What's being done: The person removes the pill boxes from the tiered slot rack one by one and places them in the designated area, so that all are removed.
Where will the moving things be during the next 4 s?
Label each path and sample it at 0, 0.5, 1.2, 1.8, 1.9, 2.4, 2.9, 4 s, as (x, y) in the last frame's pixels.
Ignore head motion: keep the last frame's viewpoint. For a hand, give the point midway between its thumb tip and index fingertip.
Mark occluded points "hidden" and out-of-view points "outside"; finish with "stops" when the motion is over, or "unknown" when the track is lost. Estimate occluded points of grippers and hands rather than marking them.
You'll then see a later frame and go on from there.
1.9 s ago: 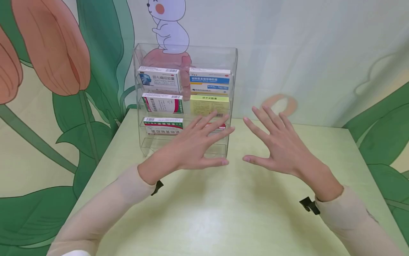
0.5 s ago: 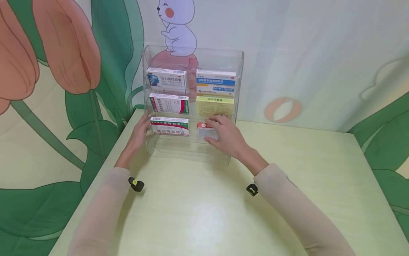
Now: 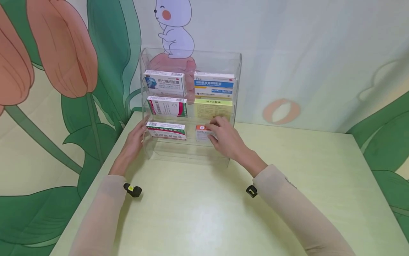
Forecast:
white and orange pill box: (207, 133) (207, 132) (207, 130) (239, 115) (247, 115) (261, 126) (251, 139) (249, 142)
right hand: (207, 132) (207, 130) (209, 129) (246, 118) (254, 118) (265, 128) (255, 139) (252, 140)

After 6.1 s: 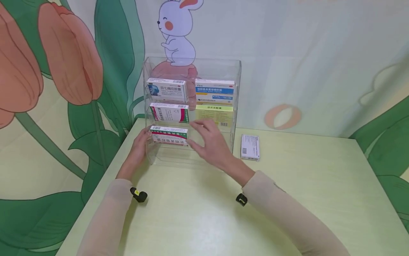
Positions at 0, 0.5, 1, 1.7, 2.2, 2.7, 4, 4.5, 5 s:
white, green and magenta pill box: (169, 136) (166, 135) (168, 135) (176, 128) (212, 119) (261, 111) (273, 147) stops
right hand: (191, 130) (167, 137) (172, 137) (188, 129) (221, 121) (262, 114) (275, 144) stops

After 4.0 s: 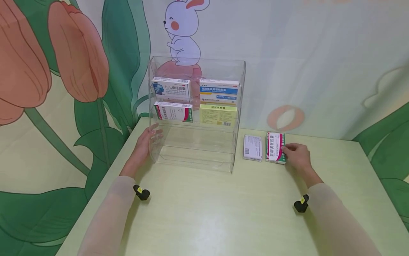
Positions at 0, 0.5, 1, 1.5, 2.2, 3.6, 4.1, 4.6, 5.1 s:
right hand: (277, 145) (277, 145) (277, 145) (277, 146) (275, 131) (216, 112) stops

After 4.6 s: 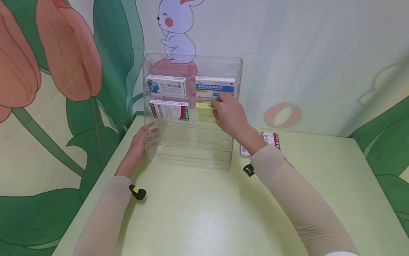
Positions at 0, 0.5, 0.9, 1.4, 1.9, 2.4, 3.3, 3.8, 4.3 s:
yellow pill box: (210, 113) (210, 114) (210, 108) (236, 92) (281, 96) (298, 122) (298, 150) stops
right hand: (212, 111) (211, 112) (214, 107) (246, 93) (286, 96) (299, 121) (299, 146) stops

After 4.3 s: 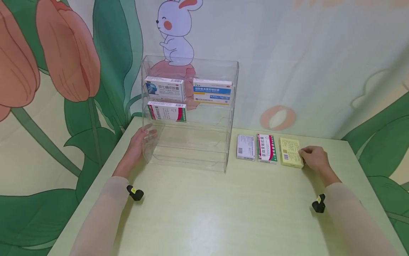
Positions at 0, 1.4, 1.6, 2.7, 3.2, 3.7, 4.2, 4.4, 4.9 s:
white, green and magenta pill box: (167, 112) (167, 112) (167, 112) (166, 109) (172, 106) (188, 99) (223, 88) (243, 89) (268, 104)
right hand: (293, 149) (218, 106) (194, 110) (173, 113) (183, 107) (198, 103) (230, 93) (247, 93) (270, 107)

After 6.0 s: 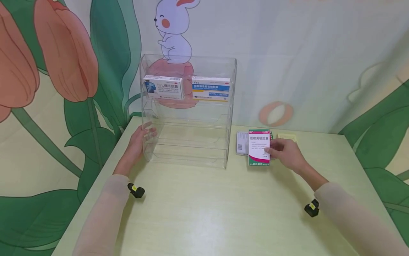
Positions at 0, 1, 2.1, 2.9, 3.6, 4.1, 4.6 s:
white, green and magenta pill box: (259, 148) (246, 174) stops
blue, white and orange pill box: (211, 88) (211, 88) (211, 88) (211, 88) (207, 90) (208, 89) (213, 68)
right hand: (262, 147) (249, 170) (247, 135) (209, 91) (209, 90) (212, 87) (225, 72)

